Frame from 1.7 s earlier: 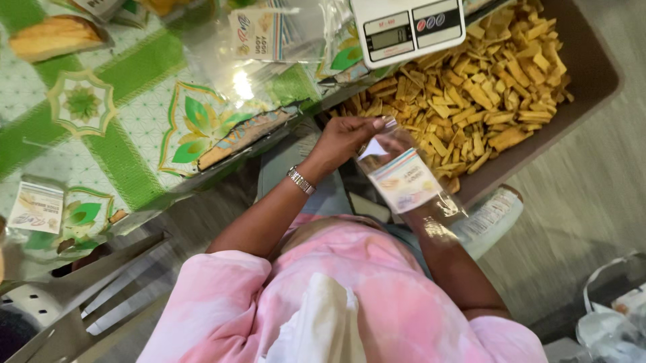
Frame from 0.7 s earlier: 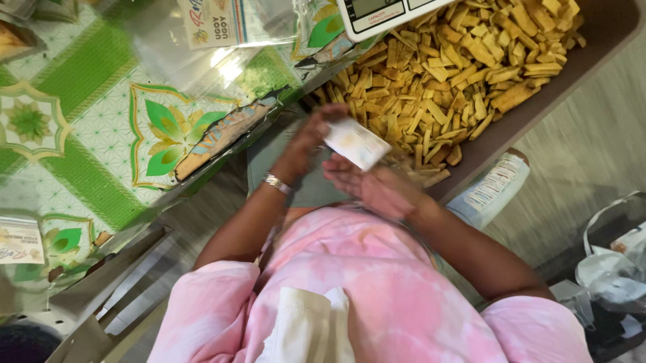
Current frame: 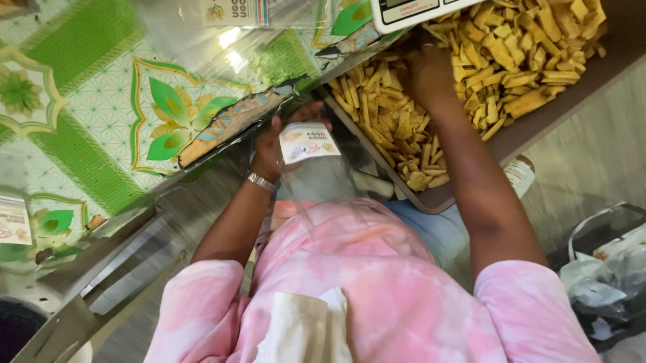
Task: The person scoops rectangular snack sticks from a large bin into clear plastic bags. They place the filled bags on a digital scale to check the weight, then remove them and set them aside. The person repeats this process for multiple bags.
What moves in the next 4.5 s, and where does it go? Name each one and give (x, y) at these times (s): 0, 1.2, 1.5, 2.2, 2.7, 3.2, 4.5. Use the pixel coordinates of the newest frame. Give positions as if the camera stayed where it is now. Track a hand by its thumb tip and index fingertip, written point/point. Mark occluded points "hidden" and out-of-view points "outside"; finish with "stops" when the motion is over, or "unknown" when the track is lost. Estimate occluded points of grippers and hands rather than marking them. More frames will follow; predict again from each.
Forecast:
clear plastic bag with label: (313, 166) (315, 161) (313, 161) (315, 158) (310, 158) (313, 159) (376, 127)
handful of yellow snack sticks: hidden (415, 47) (439, 47) (392, 89) (425, 80) (379, 81) (447, 137)
left hand: (274, 117)/(322, 106) (280, 113)/(320, 94) (278, 114)/(320, 92) (280, 109)/(320, 89) (273, 109)/(315, 87) (277, 108)/(318, 89) (319, 105)/(312, 82)
right hand: (400, 71)/(397, 54) (400, 47)/(420, 24) (411, 57)/(428, 44) (387, 102)/(398, 74) (404, 95)/(427, 63) (366, 94)/(388, 66) (439, 151)/(446, 112)

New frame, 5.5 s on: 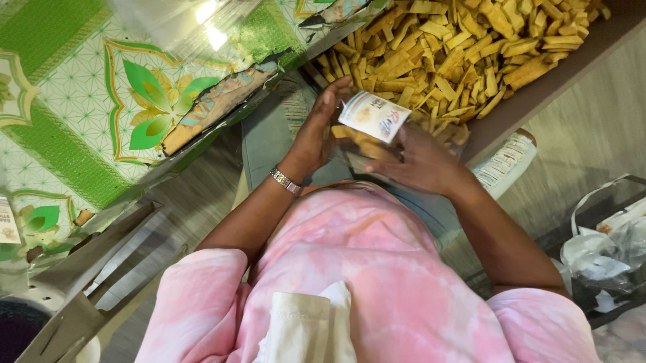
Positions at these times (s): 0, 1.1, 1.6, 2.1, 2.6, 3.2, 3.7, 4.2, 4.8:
clear plastic bag with label: (389, 136) (387, 142) (363, 134) (329, 141) stops
handful of yellow snack sticks: (363, 143) (353, 142) (332, 126) (290, 121) stops
handful of yellow snack sticks: hidden hidden hidden (430, 99) (422, 108) (408, 98) (395, 78) (452, 85) (435, 94)
left hand: (327, 93)/(349, 81) (332, 98)/(354, 87) (308, 95)/(328, 79) (272, 118)/(282, 89) stops
right hand: (371, 167)/(376, 127) (364, 172)/(362, 136) (415, 151)/(404, 132) (429, 93)/(438, 94) (411, 116)/(432, 100) (408, 110)/(410, 86) (404, 84)/(387, 62) (434, 90)/(449, 77) (422, 106)/(447, 82)

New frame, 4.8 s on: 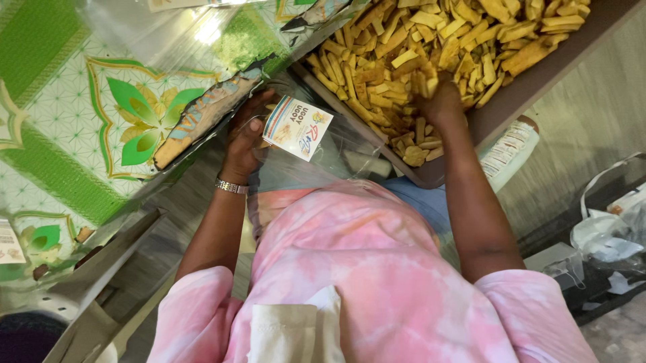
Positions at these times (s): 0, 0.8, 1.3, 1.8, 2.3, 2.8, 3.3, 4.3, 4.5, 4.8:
clear plastic bag with label: (316, 142) (317, 141) (318, 139) (318, 138) (339, 114) (358, 127) (352, 116) (377, 139) (382, 143) (378, 138)
handful of yellow snack sticks: (276, 123) (276, 122) (277, 122) (277, 122) (305, 122) (315, 116) (311, 109) (337, 137) (341, 137) (334, 137)
handful of yellow snack sticks: (427, 85) (392, 99) (419, 89) (386, 86) (458, 101) (426, 144) (423, 135) (372, 160) (371, 160) (366, 152)
left hand: (256, 122)/(267, 94) (257, 120)/(269, 93) (258, 118)/(269, 91) (258, 115)/(267, 89) (273, 97)/(287, 79) (295, 126)/(305, 77) (284, 101)/(303, 64) (319, 99)/(347, 77) (333, 103)/(354, 85) (315, 93)/(346, 80)
right hand: (413, 98)/(438, 72) (382, 116)/(396, 80) (399, 104)/(418, 80) (370, 96)/(400, 67) (434, 120)/(438, 89) (413, 161)/(399, 130) (416, 132)/(393, 123) (386, 163)/(381, 132) (386, 158)/(380, 126) (396, 161)/(394, 115)

